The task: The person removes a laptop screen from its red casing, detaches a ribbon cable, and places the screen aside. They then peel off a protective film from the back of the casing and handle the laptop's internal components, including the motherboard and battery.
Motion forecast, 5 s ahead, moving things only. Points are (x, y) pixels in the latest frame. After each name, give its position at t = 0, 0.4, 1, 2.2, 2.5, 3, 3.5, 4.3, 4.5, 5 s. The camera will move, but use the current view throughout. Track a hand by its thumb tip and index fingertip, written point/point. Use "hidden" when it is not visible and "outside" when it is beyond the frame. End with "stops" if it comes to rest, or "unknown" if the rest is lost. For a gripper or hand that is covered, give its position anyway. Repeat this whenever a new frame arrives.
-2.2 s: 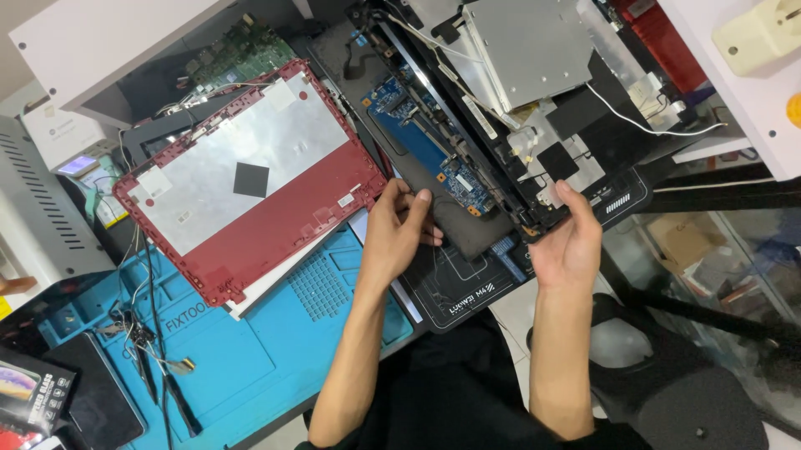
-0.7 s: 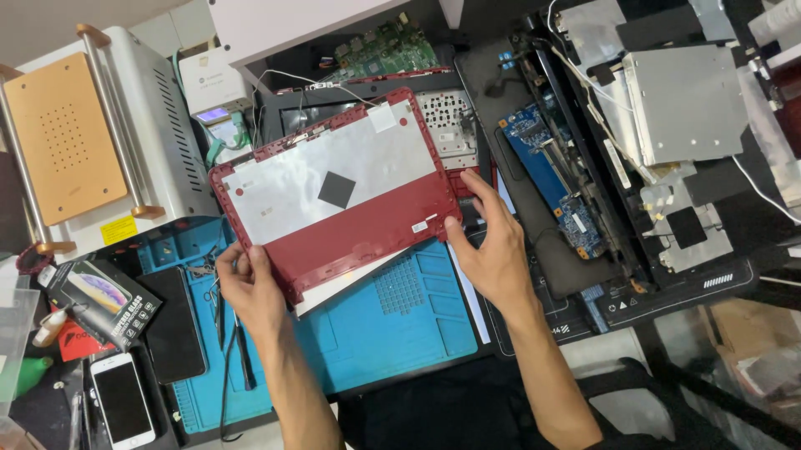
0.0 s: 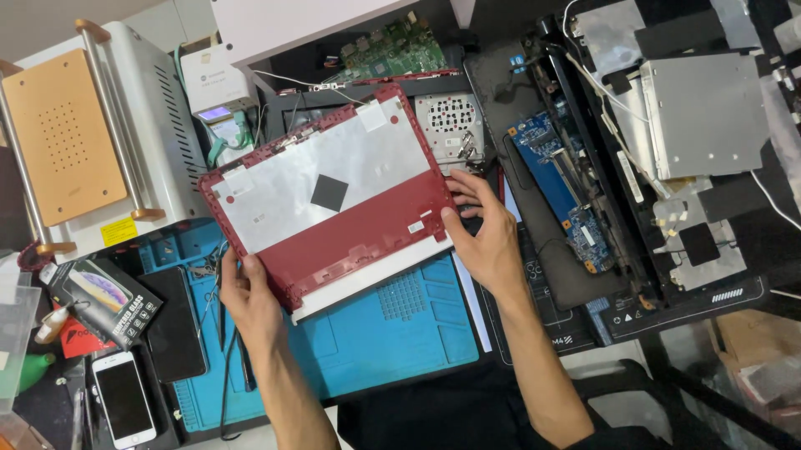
red laptop lid with foil lining: (328, 198) (329, 202) (336, 159) (349, 138) (350, 136) (361, 131) stops
small metal hinge bracket: hidden hidden hidden hidden hidden hidden (497, 126) (400, 120) (407, 123) (413, 117)
left hand: (250, 254)/(246, 237) (249, 256)/(234, 230) (247, 199)/(238, 174) (257, 168)/(246, 145) (257, 165)/(247, 143) (393, 176)/(371, 134) (479, 143)/(489, 113) (383, 140)/(384, 131) (391, 139)/(395, 125) (556, 117)/(566, 69)
right hand: (446, 212)/(455, 171) (443, 217)/(454, 179) (445, 209)/(474, 162) (449, 228)/(479, 181) (441, 219)/(472, 168) (457, 240)/(477, 198) (599, 237)/(652, 197) (618, 240)/(644, 198) (624, 241)/(654, 202) (636, 256)/(660, 228)

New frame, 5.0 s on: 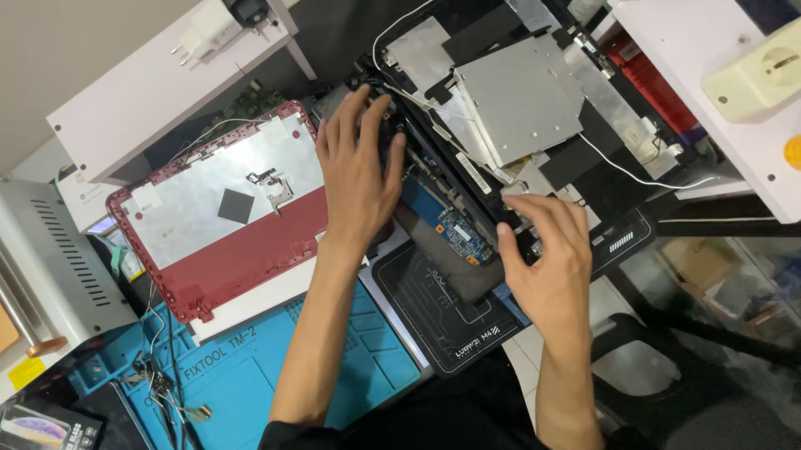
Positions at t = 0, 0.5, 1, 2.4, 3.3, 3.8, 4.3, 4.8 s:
black laptop lid with foil and wires: (519, 122) (523, 124) (526, 122) (521, 131) (522, 134) (516, 139) (469, 151) (420, 167)
silver optical drive: (518, 99) (518, 99) (513, 96) (514, 113) (511, 112) (502, 119) (456, 138) (408, 158)
left hand: (398, 137)/(384, 99) (405, 63)/(386, 22) (385, 65)/(379, 30) (370, 73)/(378, 48) (388, 51)/(380, 44) (373, 52)/(365, 59) (326, 81)/(327, 97) (279, 119)/(288, 120)
right hand: (504, 227)/(508, 197) (577, 223)/(641, 198) (574, 223)/(640, 189) (596, 244)/(664, 207) (594, 254)/(649, 188) (599, 253)/(640, 179) (587, 236)/(593, 194) (589, 226)/(588, 201)

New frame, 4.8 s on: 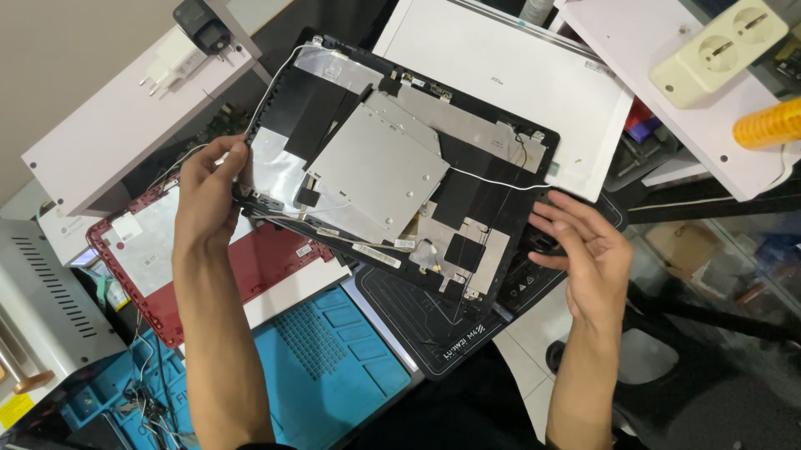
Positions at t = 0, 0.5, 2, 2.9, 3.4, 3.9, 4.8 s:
black laptop lid with foil and wires: (390, 177) (368, 208) (256, 309) (255, 316) (232, 318) stops
silver optical drive: (378, 170) (355, 205) (259, 313) (268, 323) (252, 326) (250, 322) (272, 279)
white LCD panel with warning labels: (507, 85) (492, 95) (467, 105) (492, 101) (494, 102) (480, 100) (480, 100)
left hand: (243, 145)/(254, 144) (218, 176)/(231, 176) (163, 410)/(168, 397) (171, 412)/(171, 409) (274, 342)/(176, 347) (271, 329)/(182, 332) (271, 273)/(225, 259)
right hand: (558, 220)/(557, 195) (575, 188)/(587, 174) (574, 184)/(600, 162) (572, 185)/(608, 157) (589, 219)/(645, 210) (307, 348)/(304, 291) (307, 309)/(313, 248)

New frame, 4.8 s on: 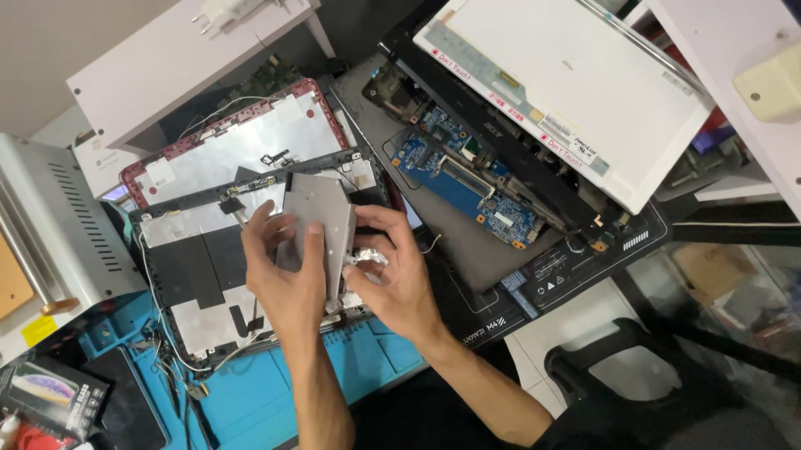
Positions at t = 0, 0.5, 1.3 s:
silver optical drive: (317, 235) (360, 236) (526, 121)
left hand: (316, 229)/(272, 206) (326, 227)/(292, 203) (500, 125)/(479, 67)
right hand: (346, 271)/(361, 212) (397, 254)/(421, 197) (543, 165)/(584, 128)

